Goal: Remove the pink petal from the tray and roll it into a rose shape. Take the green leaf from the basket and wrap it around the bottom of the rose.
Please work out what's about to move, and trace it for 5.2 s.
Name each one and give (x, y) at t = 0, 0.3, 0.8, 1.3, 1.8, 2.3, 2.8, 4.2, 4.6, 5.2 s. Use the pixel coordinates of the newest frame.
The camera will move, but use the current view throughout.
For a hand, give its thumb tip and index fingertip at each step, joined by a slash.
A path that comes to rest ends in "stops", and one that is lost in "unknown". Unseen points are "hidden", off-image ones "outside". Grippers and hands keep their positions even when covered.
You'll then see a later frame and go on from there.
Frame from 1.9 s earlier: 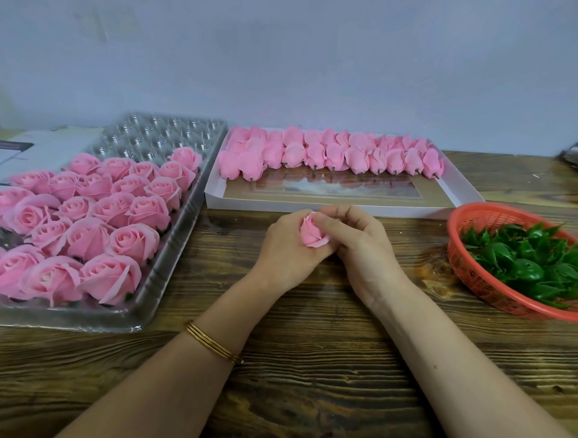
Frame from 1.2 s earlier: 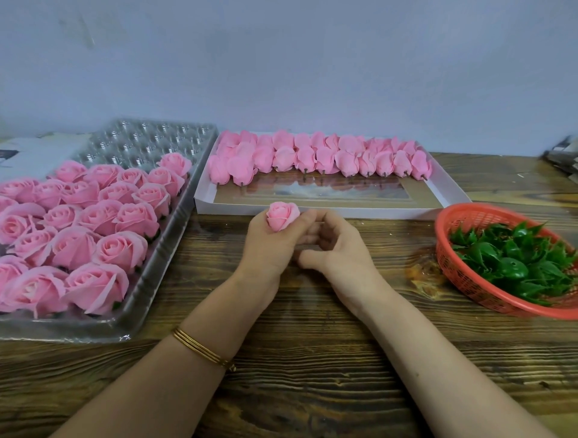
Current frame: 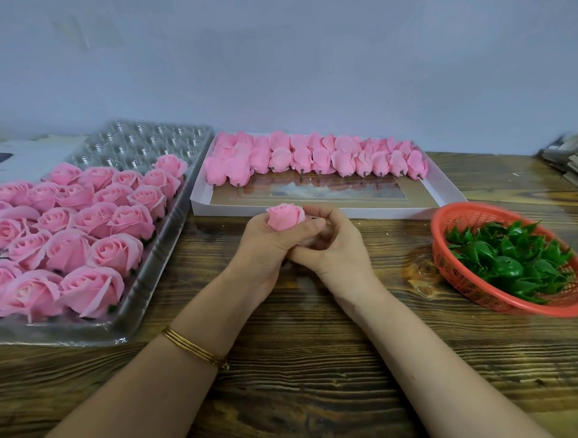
pink rose: (285, 217) (285, 215) (286, 217) (299, 232) (291, 224) (283, 217) (280, 218) stops
green leaf calyx: hidden hidden hidden hidden hidden hidden hidden hidden (403, 193) (298, 254)
left hand: (320, 227)/(319, 222) (319, 222)/(320, 223) (319, 226)/(317, 226) (328, 241)/(326, 228) (317, 223)/(315, 233) (314, 215)/(313, 217) (313, 211)/(316, 222) (315, 210)/(310, 224) (308, 205)/(306, 226) (296, 192)/(300, 220)
right hand: (285, 253)/(300, 213) (286, 252)/(297, 214) (288, 253)/(296, 215) (298, 223)/(306, 215) (308, 225)/(302, 220) (283, 254)/(300, 223) (295, 242)/(307, 215) (483, 220)/(475, 226) (412, 190)/(412, 180) (289, 265)/(292, 245)

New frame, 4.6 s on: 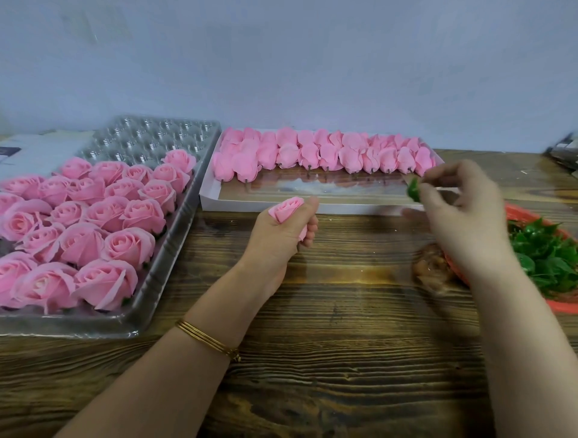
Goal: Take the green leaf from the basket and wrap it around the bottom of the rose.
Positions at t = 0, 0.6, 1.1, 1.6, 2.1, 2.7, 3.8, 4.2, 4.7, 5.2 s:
green leaf calyx: (415, 190) (308, 249) (308, 238) (306, 235) (304, 237) (302, 233) stops
left hand: (319, 200)/(317, 222) (307, 188)/(312, 216) (309, 192)/(314, 219) (307, 189)/(314, 217) (308, 188)/(320, 214) (304, 185)/(316, 212) (302, 182)/(319, 209) (307, 187)/(322, 212) (310, 191)/(335, 204) (308, 187)/(331, 198)
right hand: (423, 186)/(424, 177) (299, 261)/(302, 241) (305, 252)/(304, 227) (303, 254)/(305, 227) (301, 251)/(306, 226) (301, 245)/(307, 224) (298, 246)/(305, 223) (305, 237)/(300, 225) (301, 242)/(307, 220) (302, 240)/(293, 225)

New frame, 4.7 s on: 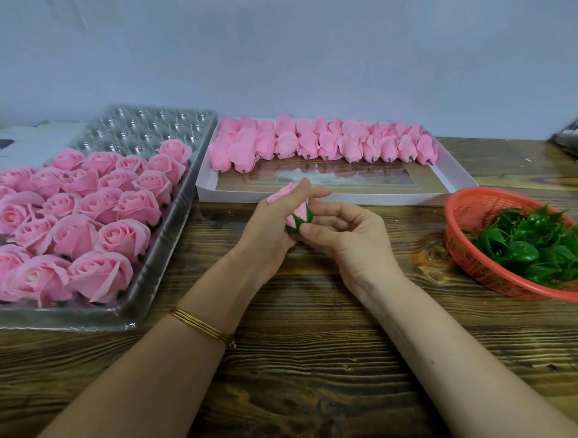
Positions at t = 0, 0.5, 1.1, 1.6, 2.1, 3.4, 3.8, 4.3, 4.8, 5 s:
pink rose: (289, 200) (288, 199) (296, 203) (303, 198) (293, 201) (312, 214) (308, 211) (308, 220) (315, 222) (311, 218)
left hand: (308, 180)/(334, 193) (306, 176)/(330, 187) (332, 198)/(345, 197) (335, 209)/(337, 211) (334, 207)/(337, 215) (332, 227)/(325, 236) (329, 225)/(329, 228) (339, 237)/(344, 234) (330, 225)/(335, 233) (341, 233)/(339, 229)
right hand: (299, 232)/(305, 210) (300, 230)/(290, 215) (296, 239)/(301, 223) (303, 230)/(308, 214) (297, 240)/(296, 222) (302, 211)/(292, 196) (298, 209)/(289, 211) (302, 204)/(303, 197) (287, 225)/(286, 199) (308, 206)/(304, 186)

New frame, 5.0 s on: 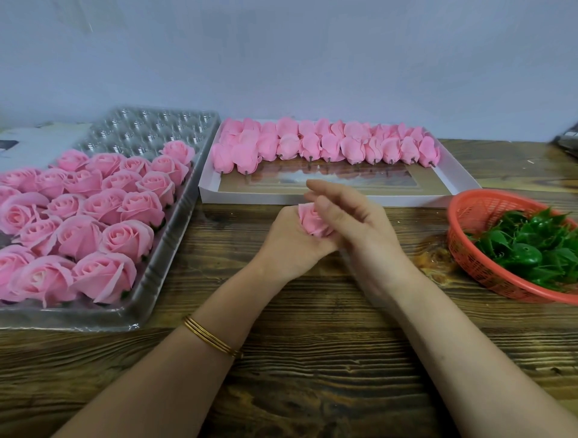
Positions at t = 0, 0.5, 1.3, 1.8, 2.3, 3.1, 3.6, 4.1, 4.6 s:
pink rose: (313, 219) (310, 211) (329, 231) (322, 221) (290, 197) (298, 201) (302, 199) (311, 209) (316, 200)
left hand: (344, 234)/(342, 231) (345, 232)/(342, 223) (358, 268)/(336, 261) (351, 256)/(341, 245) (334, 204)/(332, 213) (336, 209)/(337, 202) (335, 203)/(312, 163) (328, 212)/(321, 206) (321, 206)/(315, 206)
right hand: (310, 208)/(307, 188) (327, 205)/(310, 197) (321, 220)/(315, 209) (315, 226)/(294, 207) (301, 240)/(297, 213) (301, 238)/(296, 213) (306, 235)/(305, 213) (305, 241)/(306, 213) (302, 236)/(317, 202)

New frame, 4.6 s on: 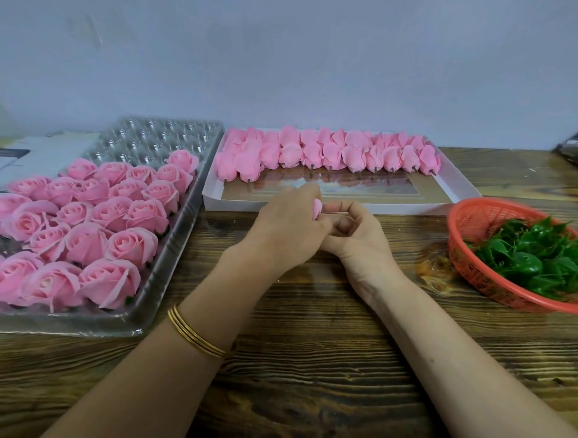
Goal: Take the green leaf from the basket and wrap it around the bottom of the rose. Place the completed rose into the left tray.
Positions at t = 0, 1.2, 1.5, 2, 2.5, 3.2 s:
pink rose: (316, 209) (160, 144) (161, 153) hidden hidden hidden
left hand: (322, 214)/(315, 214) (158, 158)/(158, 156) (161, 161)/(163, 159) (156, 163)/(149, 172) (161, 161)/(164, 163) (161, 163)/(162, 170)
right hand: (303, 243)/(318, 210) (312, 230)/(322, 200) (313, 229)/(322, 201) (316, 228)/(323, 201) stops

